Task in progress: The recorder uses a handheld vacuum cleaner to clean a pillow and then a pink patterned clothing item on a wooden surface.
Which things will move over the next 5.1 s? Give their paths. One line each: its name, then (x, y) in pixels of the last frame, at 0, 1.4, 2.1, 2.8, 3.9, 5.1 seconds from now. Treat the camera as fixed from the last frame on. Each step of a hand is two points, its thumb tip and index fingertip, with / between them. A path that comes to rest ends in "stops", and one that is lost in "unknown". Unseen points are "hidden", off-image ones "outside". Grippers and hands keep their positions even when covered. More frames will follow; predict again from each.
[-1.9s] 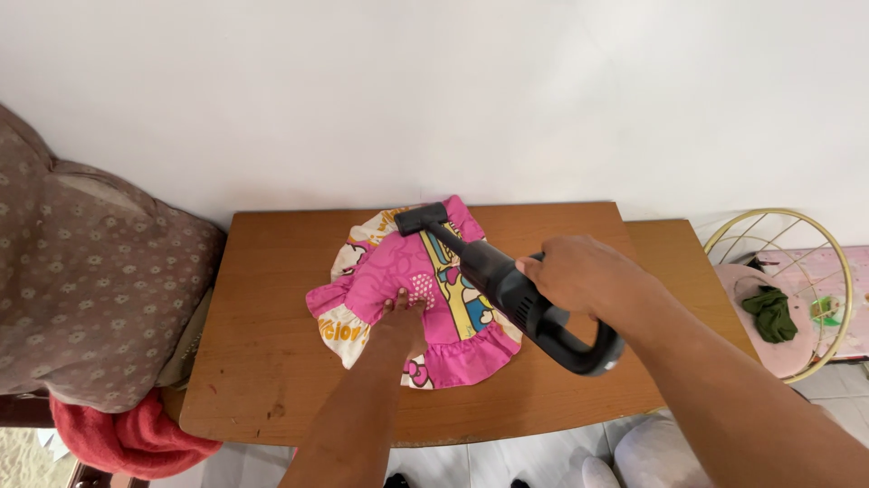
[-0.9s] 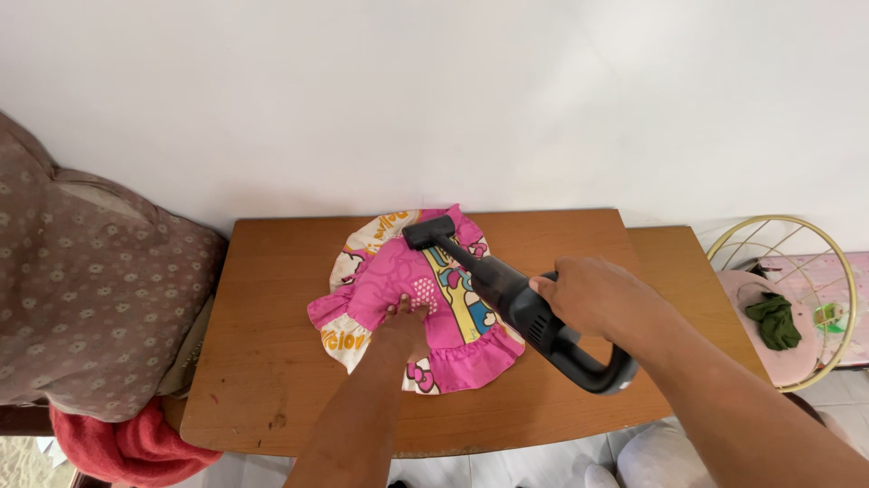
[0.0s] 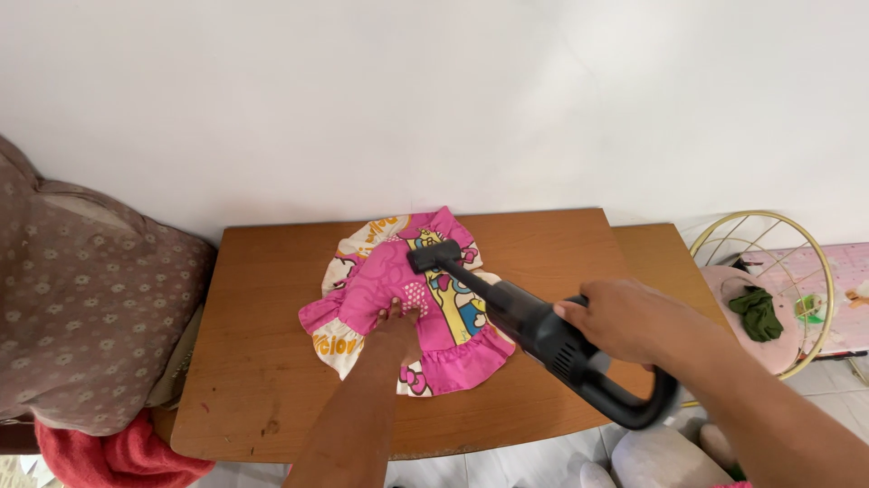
black handheld vacuum cleaner: (543, 333) (519, 305) (588, 372) (537, 340) (538, 331) (477, 308)
pink ruffled cartoon-print fabric item: (406, 298) (405, 301) (395, 312) (383, 308) stops
left hand: (404, 349)/(417, 305) (400, 351)/(417, 306) (402, 329)/(375, 283) (407, 344)/(412, 323) (389, 343)/(399, 323) (391, 372)/(398, 338)
right hand: (562, 304)/(599, 324) (540, 284)/(571, 305) (604, 342)/(645, 357) (548, 315)/(583, 325) (558, 306)/(594, 326) (495, 284)/(524, 298)

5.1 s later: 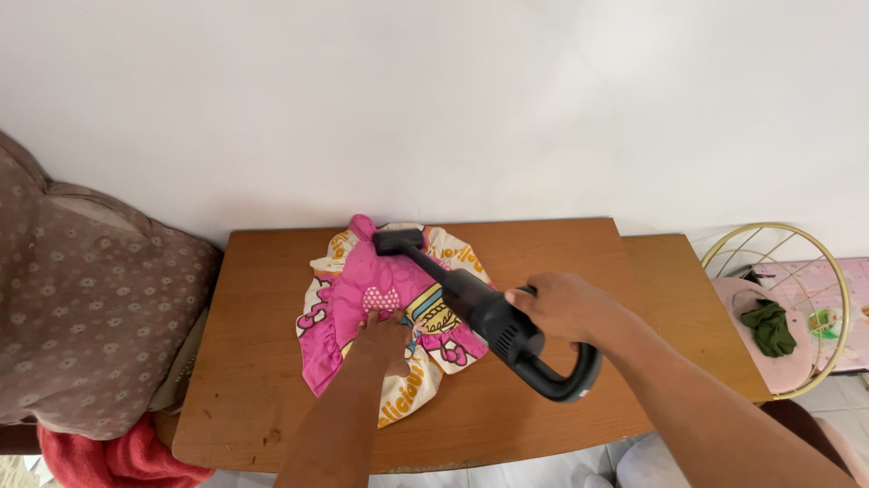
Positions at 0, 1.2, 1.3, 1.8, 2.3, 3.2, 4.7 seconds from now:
black handheld vacuum cleaner: (489, 313) (605, 402) (595, 390) (503, 313) (510, 324) (534, 352) (556, 376)
left hand: (399, 375)/(407, 341) (397, 372)/(417, 325) (395, 376)/(417, 330) (393, 383)/(416, 330) (411, 353)/(402, 303) (396, 349)/(387, 298) (395, 348)/(396, 307)
right hand: (507, 290)/(536, 305) (632, 382)/(666, 402) (621, 367)/(653, 383) (522, 295)/(554, 309) (530, 304)/(560, 322) (561, 336)/(584, 353) (582, 356)/(617, 376)

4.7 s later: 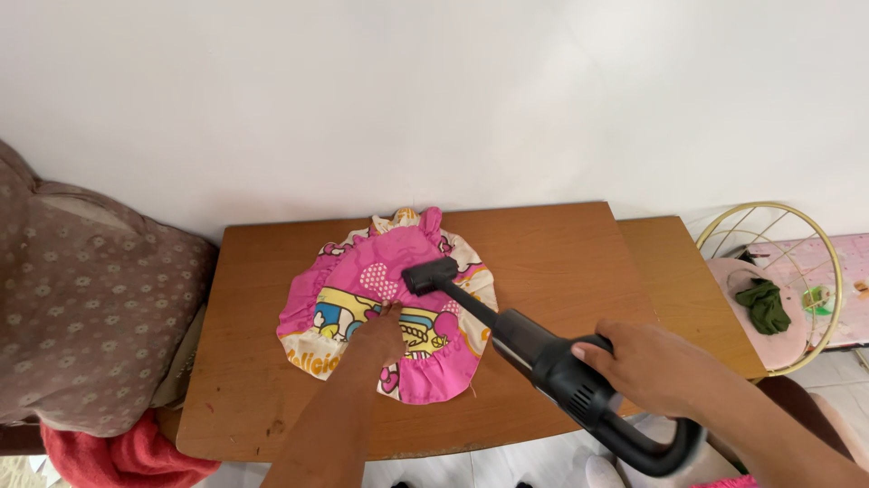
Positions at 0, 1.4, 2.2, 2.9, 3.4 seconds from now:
black handheld vacuum cleaner: (554, 366) (603, 378) (486, 296) (577, 356) (579, 362)
left hand: (394, 342)/(393, 301) (396, 369)/(402, 316) (385, 376)/(401, 319) (385, 373)/(400, 317) (383, 369)/(402, 318)
right hand: (579, 345)/(615, 364) (635, 353)/(653, 370) (513, 274)/(536, 298) (617, 328)/(629, 350) (608, 339)/(622, 353)

